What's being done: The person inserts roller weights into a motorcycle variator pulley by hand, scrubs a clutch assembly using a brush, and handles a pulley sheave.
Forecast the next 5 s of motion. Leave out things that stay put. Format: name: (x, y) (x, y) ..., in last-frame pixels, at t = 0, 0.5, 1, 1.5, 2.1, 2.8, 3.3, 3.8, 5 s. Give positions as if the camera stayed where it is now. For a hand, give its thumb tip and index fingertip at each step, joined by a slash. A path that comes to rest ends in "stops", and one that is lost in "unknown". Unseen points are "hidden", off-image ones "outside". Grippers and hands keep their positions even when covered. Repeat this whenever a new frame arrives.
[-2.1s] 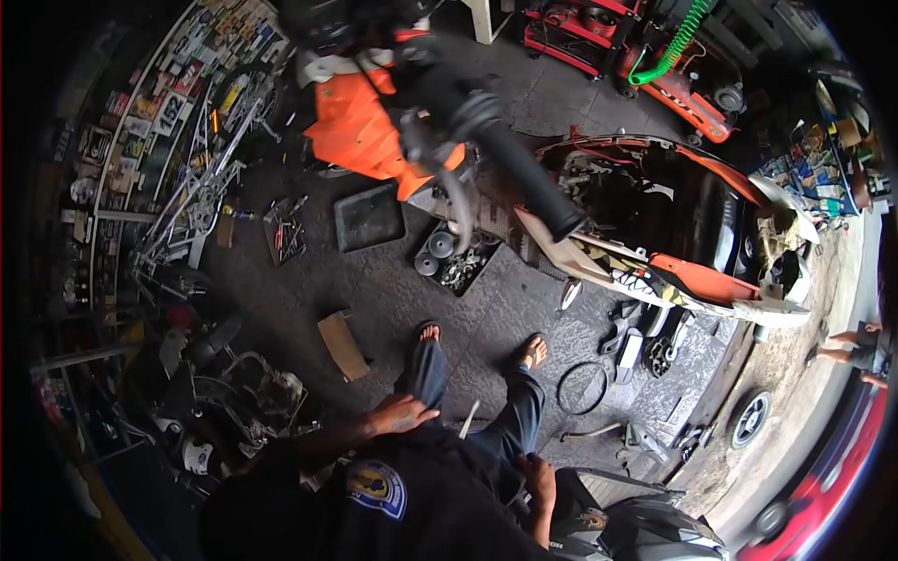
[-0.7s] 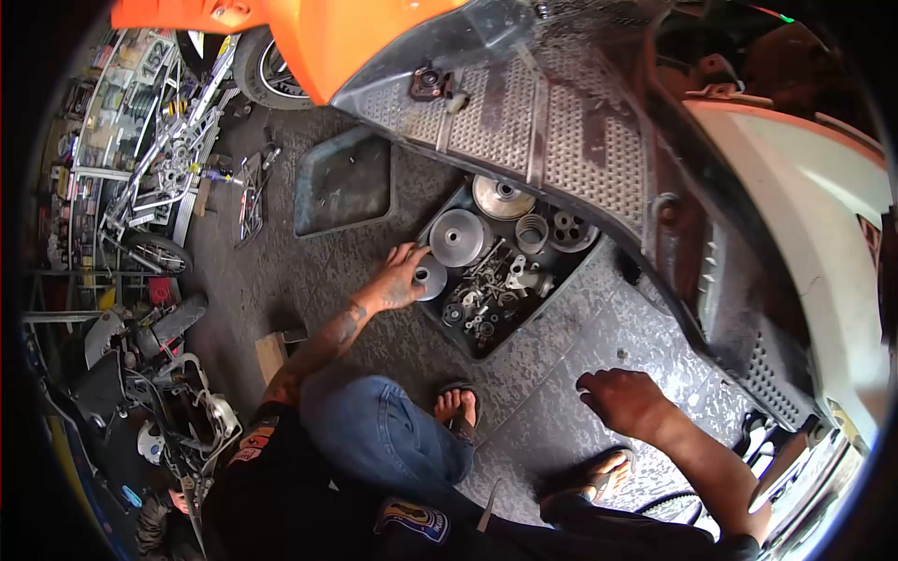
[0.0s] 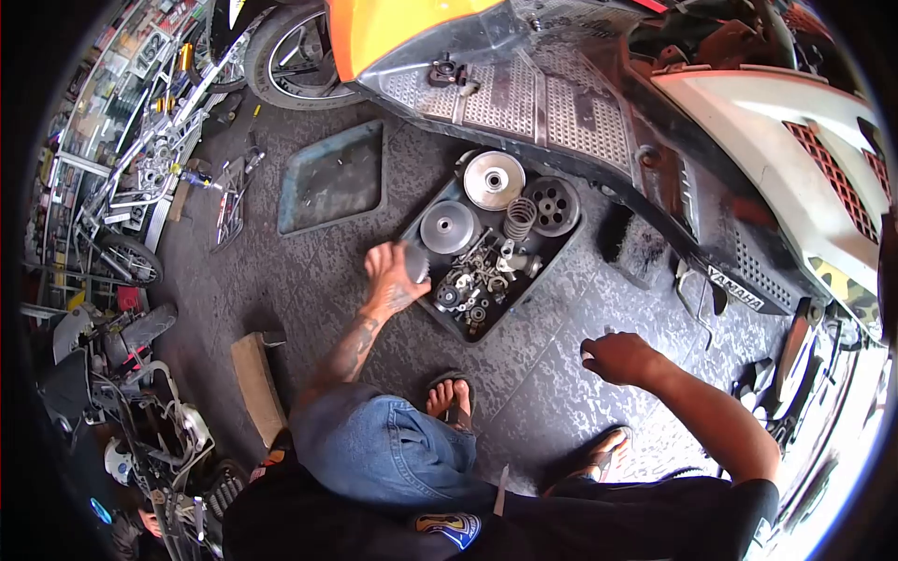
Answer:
silver variator pulley: (414, 262) (437, 385) (416, 366) (439, 370) (450, 376) (437, 370) (432, 352) (449, 345) (440, 343)
small metal carburetor body: (453, 293) (453, 293) (446, 296) (403, 257) stops
small roller weight: hidden hidden hidden hidden hidden hidden hidden (478, 320) (462, 344)
left hand: (424, 282)/(404, 240) (412, 362)/(459, 362) (403, 349)/(443, 346) (437, 363)/(463, 363) (445, 366)/(468, 368) (430, 359)/(460, 355) (417, 341)/(451, 331) (425, 331)/(460, 324) (417, 333)/(450, 321)
right hand: (588, 365)/(592, 357) (520, 313)/(505, 297) (463, 302)/(441, 278) (406, 266)/(396, 247) (414, 276)/(401, 251) (463, 320)/(460, 307) (485, 304)/(479, 291) (477, 317)/(484, 314) (469, 348)/(474, 335)

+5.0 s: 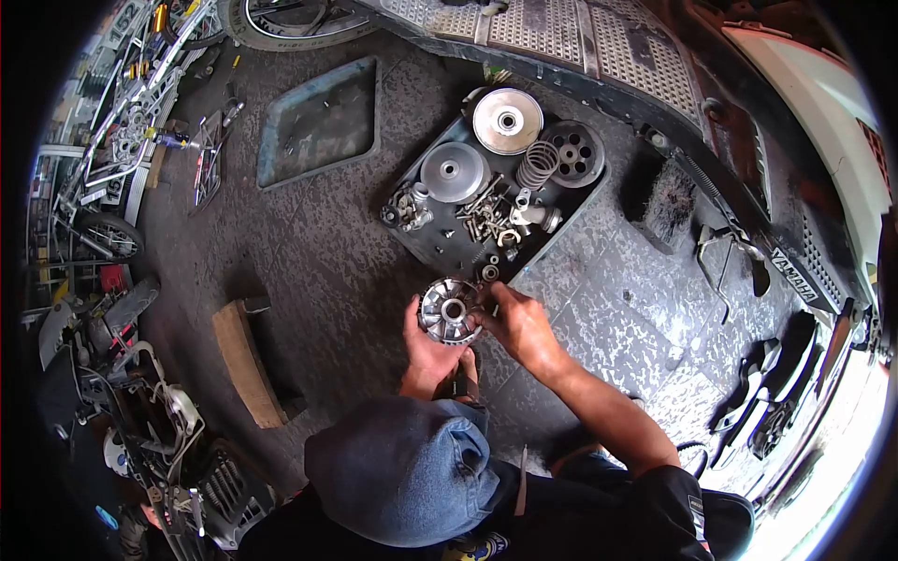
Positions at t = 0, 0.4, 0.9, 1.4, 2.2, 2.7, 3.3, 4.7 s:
silver variator pulley: (450, 311) (452, 315) (443, 319) (435, 312) (431, 314) (431, 315) (431, 314) (421, 311)
small roller weight: hidden hidden hidden (456, 292) (443, 327) hidden hidden hidden
left hand: (419, 296)/(457, 281) (419, 302)/(454, 288) (409, 305)/(448, 286) (403, 300)/(438, 282) (397, 307)/(435, 289) (395, 306)/(431, 283) (397, 305)/(434, 284) (386, 306)/(417, 279)
right hand: (482, 315)/(488, 299) (479, 318)/(479, 301) (502, 265)/(493, 252) (457, 308)/(460, 287) (460, 342)/(445, 328) (484, 279)/(480, 267) (482, 279)/(479, 270) (478, 267)/(479, 253)

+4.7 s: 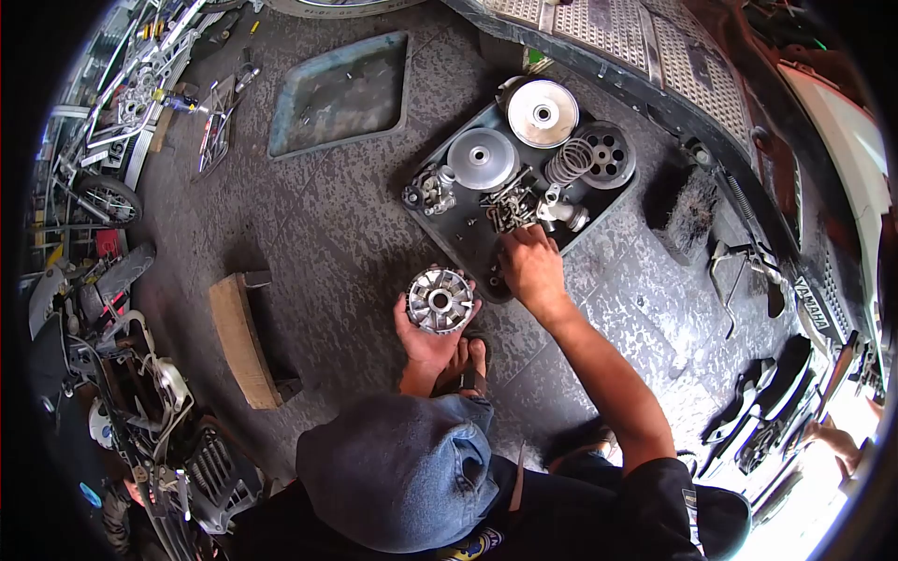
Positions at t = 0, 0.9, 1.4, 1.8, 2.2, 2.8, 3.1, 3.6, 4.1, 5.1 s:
silver variator pulley: (439, 300) (443, 302) (442, 294) (440, 300) (439, 297) (449, 299) (442, 303) (455, 302) (454, 306) (462, 324)
small roller weight: hidden hidden (457, 301) (446, 317) hidden hidden hidden hidden hidden hidden
left hand: (403, 292)/(437, 266) (415, 291)/(447, 273) (407, 288)/(445, 265) (403, 295)/(445, 273) (399, 294)/(436, 267) (412, 285)/(450, 263) (414, 292)/(446, 275) (421, 290)/(454, 275) (420, 293)/(451, 278) (442, 290)/(478, 292)
right hand: (503, 259)/(505, 245) (456, 315)/(446, 295) (470, 312)/(466, 297) (462, 330)/(450, 317) (484, 287)/(486, 275) (496, 274)/(502, 262) (445, 302)/(442, 289) (468, 268)/(474, 257) (460, 290)/(457, 269) (465, 308)/(452, 302)

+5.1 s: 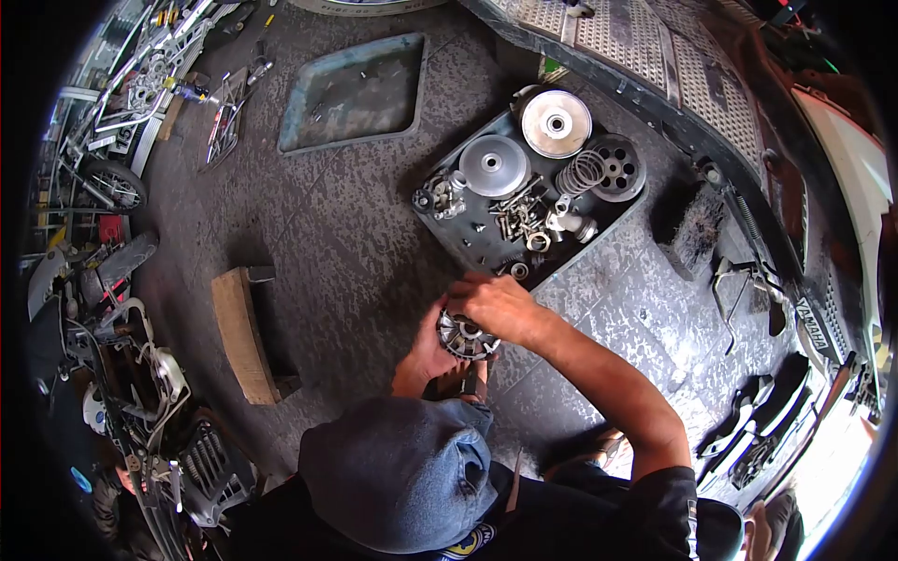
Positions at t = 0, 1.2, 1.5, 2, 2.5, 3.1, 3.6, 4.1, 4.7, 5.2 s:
silver variator pulley: (466, 330) (501, 301) (517, 312) (649, 88) (655, 38) (662, 43) (666, 52) stops
finned pulley sheave: (492, 165) (492, 165) (492, 165) (492, 165) (492, 165) (492, 165) (492, 165) (491, 167) (488, 292) (516, 315)
variator ramp plate: hidden hidden hidden hidden (511, 91) (389, 213) (432, 271) (414, 227) (429, 203) (451, 187)
left hand: (448, 295)/(485, 299) (437, 229)/(451, 262) (470, 103)/(475, 98) (519, 94)/(519, 92) (506, 78)/(503, 80) (365, 193)/(393, 180) (430, 255)/(442, 234) (442, 220)/(418, 180) (437, 202)/(437, 188) (533, 221)/(554, 198)
right hand: (471, 314)/(458, 308) (524, 276)/(521, 266) (539, 289)/(538, 281) (692, 42)/(696, 51) (682, 12)/(692, 19) (700, 26)/(716, 26) (548, 185)/(547, 149) (495, 208)/(486, 142) (485, 335)/(493, 257) (516, 339)/(524, 296)

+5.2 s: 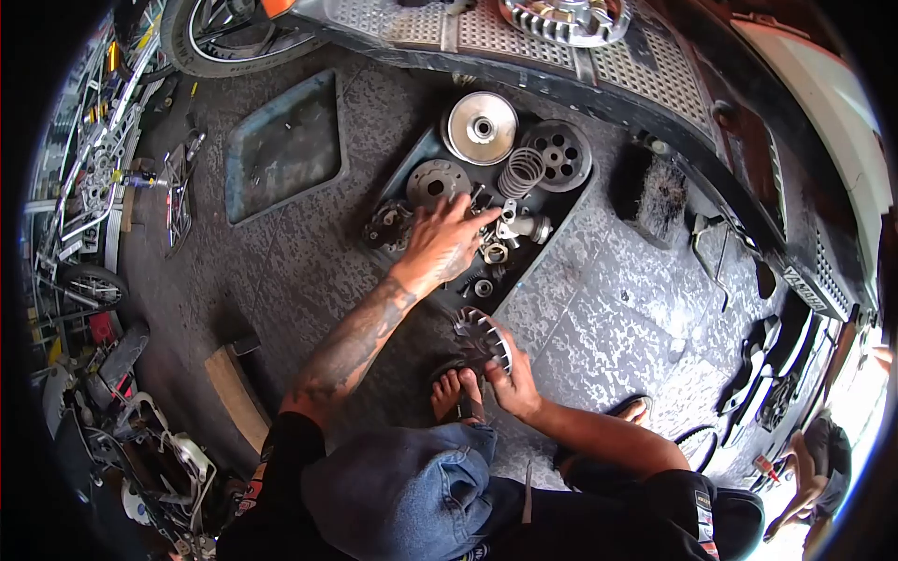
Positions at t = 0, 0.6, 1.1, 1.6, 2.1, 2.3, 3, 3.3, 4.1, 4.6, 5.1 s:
finned pulley sheave: (483, 341) (548, 303) (567, 285) (570, 260) (575, 262) (578, 261) (585, 257) (579, 258) (554, 257) (552, 249) (581, 225)
variator ramp plate: (391, 224) (391, 224) (391, 224) (391, 224) (391, 224) (391, 224) (391, 224) (391, 224) (403, 281) (388, 330) (344, 286)
left hand: (479, 239)/(495, 209) (477, 198)/(486, 186) (468, 316)/(486, 268) (448, 279)/(468, 239) (444, 279)/(458, 256) (483, 297)/(504, 270) (458, 260)/(451, 255) (479, 310)/(488, 288) (357, 248)/(407, 239) (345, 314)/(376, 298) (352, 283)/(346, 272)
right hand: (488, 365)/(487, 320) (558, 314)/(565, 290) (582, 295)/(583, 274) (589, 260)/(588, 250) (596, 261)/(598, 255) unknown

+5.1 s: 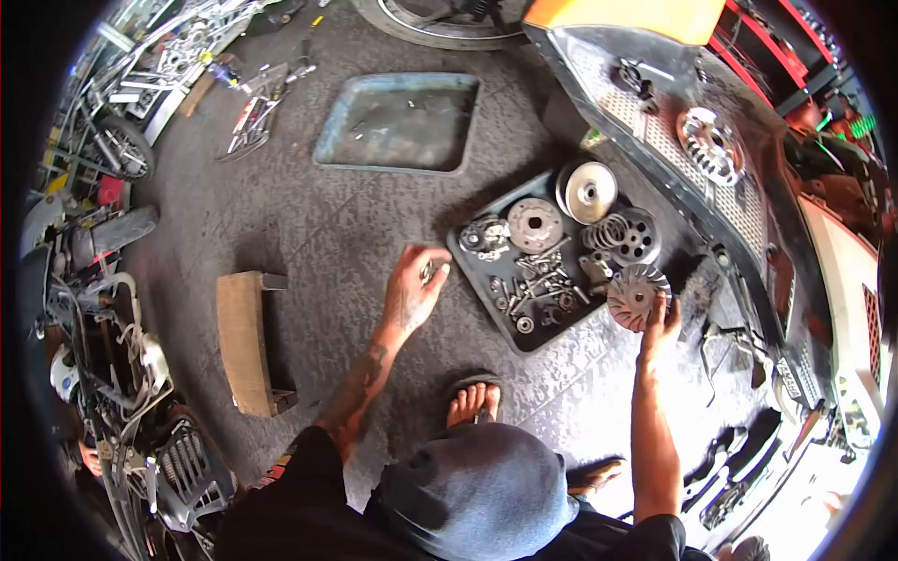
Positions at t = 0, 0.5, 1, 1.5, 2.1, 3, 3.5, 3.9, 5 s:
finned pulley sheave: (638, 297) (635, 317) (631, 311) (641, 314) (533, 306) (548, 315) (541, 312) (541, 312) hidden
variator ramp plate: (427, 269) (454, 261) (479, 254) (502, 248) stops
grey starter clutch disc: (535, 224) (541, 221) (544, 222) (526, 190) (515, 189) (543, 207) (552, 232) (567, 238) (544, 235)
left hand: (450, 269)/(447, 258) (531, 237)/(528, 229) (540, 247)/(534, 228) (523, 185)/(510, 192) (519, 199)/(504, 183) (542, 228)/(521, 216) (563, 254)/(542, 228) (569, 248)/(568, 219) (574, 321)/(581, 290)
right hand: (663, 291)/(662, 293) (660, 314)/(663, 310) (654, 305)/(658, 303) (669, 313)/(671, 317) (553, 314)/(573, 308) (551, 358)/(580, 339) (575, 363)/(595, 349) (570, 362)/(579, 349) (598, 323)/(591, 313)

